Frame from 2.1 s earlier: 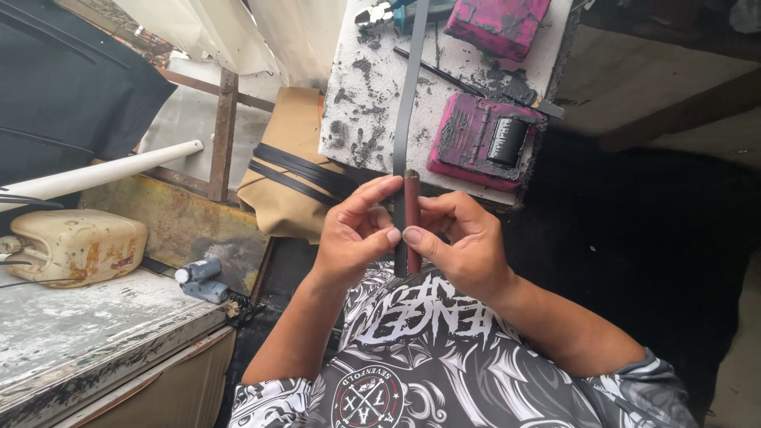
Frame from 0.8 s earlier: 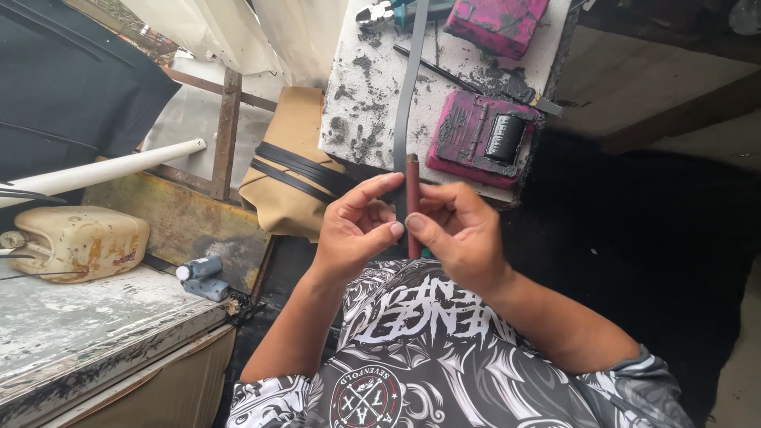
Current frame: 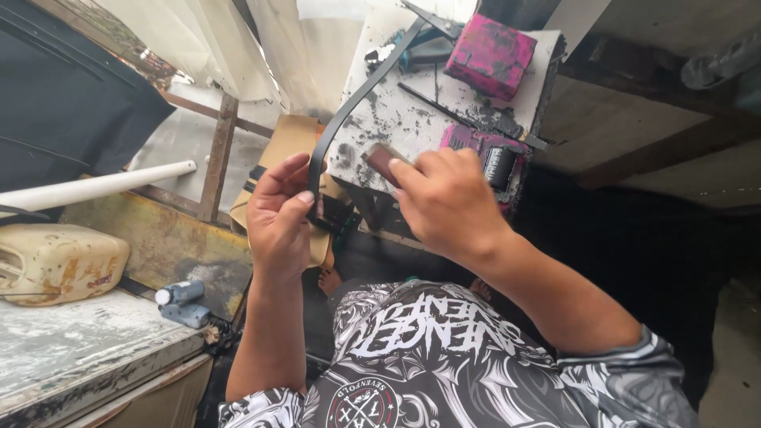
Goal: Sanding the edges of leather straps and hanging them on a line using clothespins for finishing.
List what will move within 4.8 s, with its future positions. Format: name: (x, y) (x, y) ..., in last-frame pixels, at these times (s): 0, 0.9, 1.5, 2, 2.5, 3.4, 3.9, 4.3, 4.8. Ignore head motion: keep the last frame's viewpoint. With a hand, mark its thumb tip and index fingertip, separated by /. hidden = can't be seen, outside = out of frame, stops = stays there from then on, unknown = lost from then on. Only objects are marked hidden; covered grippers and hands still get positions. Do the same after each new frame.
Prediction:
reddish-brown sanding block: (385, 163) (402, 74) stops
long black leather strap: (316, 172) (408, 227) (400, 193) (414, 192) (422, 160) (428, 99) (443, 121) (417, 126) (473, 140)
left hand: (312, 195)/(301, 154) (398, 170)/(419, 178) (130, 77)/(145, 76) (115, 158)/(121, 153) (158, 149)/(176, 142) (377, 114)/(376, 106) (400, 123)/(395, 127) (364, 120)/(366, 111) (456, 139)/(461, 132)
right hand: (398, 186)/(393, 166) (420, 287)/(449, 294) (701, 316)/(684, 302) outside unknown

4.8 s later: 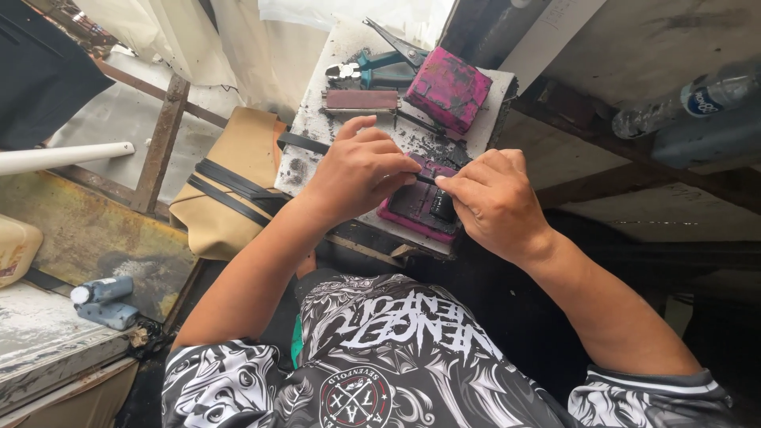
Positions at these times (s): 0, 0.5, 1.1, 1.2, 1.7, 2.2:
long black leather strap: (424, 180) (419, 184) (324, 148) (324, 147) (474, 204) (494, 212)
left hand: (409, 174)/(414, 169) (403, 175)/(408, 176) (427, 186)/(434, 187) stops
right hand: (451, 185)/(442, 187) (444, 190)/(435, 191) (474, 200)/(464, 203) (485, 202)/(475, 206) (534, 222)/(522, 226) (593, 248)/(583, 250)

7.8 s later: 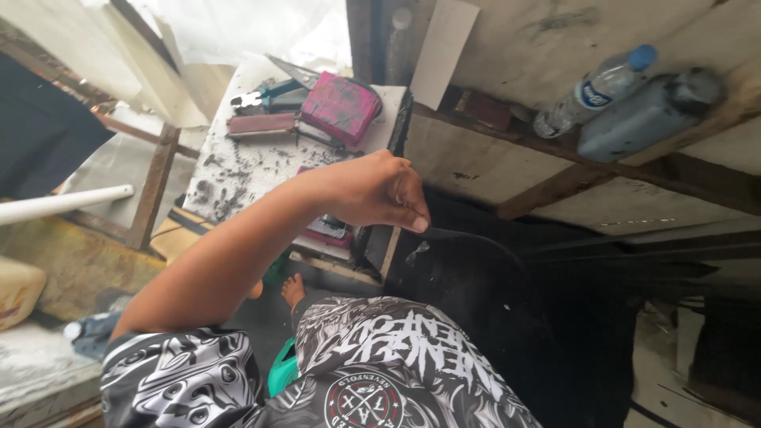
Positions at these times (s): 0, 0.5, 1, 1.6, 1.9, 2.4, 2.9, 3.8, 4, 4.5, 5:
long black leather strap: (505, 252) (519, 314) (491, 384) (531, 377) outside outside outside outside outside outside outside
left hand: (427, 226)/(429, 224) (465, 204)/(468, 206) (487, 200)/(486, 203) (555, 224)/(528, 239) (759, 361)/(715, 360) outside outside outside outside unknown

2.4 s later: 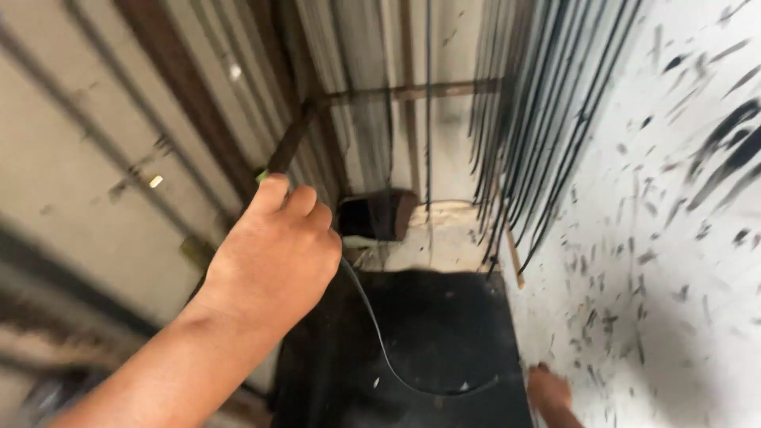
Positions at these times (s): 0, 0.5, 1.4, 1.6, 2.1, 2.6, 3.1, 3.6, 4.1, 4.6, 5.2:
long black leather strap: (398, 378) (435, 289) (481, 231) (486, 222) (476, 194) (467, 189) (527, 160) (568, 151) (573, 139) (610, 116) (634, 104)
left hand: (300, 250)/(303, 259) (396, 152)/(388, 165) (497, 138)/(490, 154) (499, 127)/(489, 141) (502, 103)/(493, 116) (520, 88)/(505, 96) outside outside outside outside outside
right hand: (526, 380)/(530, 381) (521, 353)/(519, 347) (555, 151)/(552, 138) (525, 143)/(524, 134) (517, 132)/(520, 132) (521, 116)/(525, 123) (563, 106)/(563, 104) (594, 97)/(593, 94) (610, 80)/(611, 73) (667, 30)/(668, 31) outside

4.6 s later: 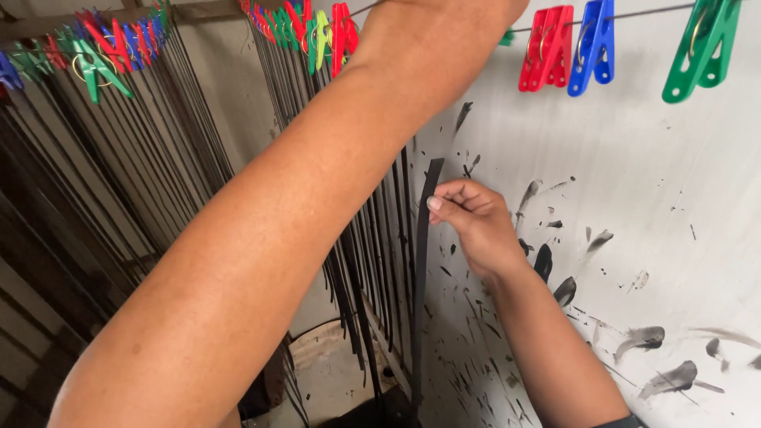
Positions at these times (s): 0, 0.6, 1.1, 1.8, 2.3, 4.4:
long black leather strap: (420, 285) (435, 264) (437, 255) (448, 253) (450, 246) (417, 242)
small green clothespin: (507, 38) (453, 64) (440, 71) (439, 75) hidden hidden
left hand: (416, 21)/(491, 3) (401, 35)/(433, 45) (365, 93)/(384, 96) (384, 85)/(392, 85) unknown
right hand: (431, 200)/(433, 200) (436, 155)/(438, 143) (441, 131)/(440, 121) (441, 126)/(435, 116) (445, 121)/(440, 109) (438, 241)/(418, 242)

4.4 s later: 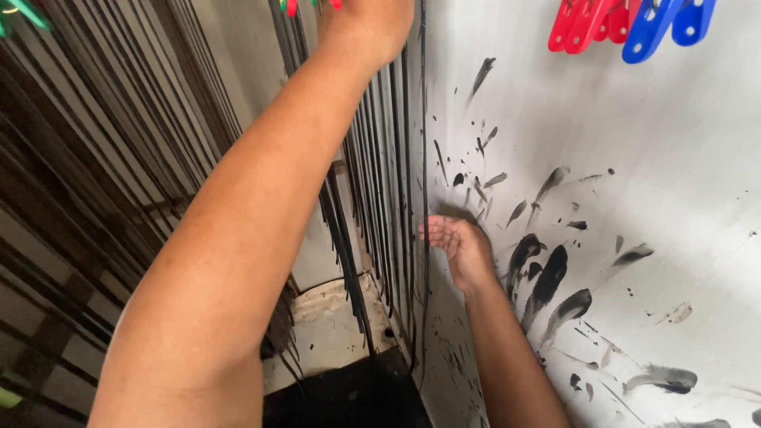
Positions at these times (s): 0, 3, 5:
right hand: (448, 221)/(426, 220) outside unknown

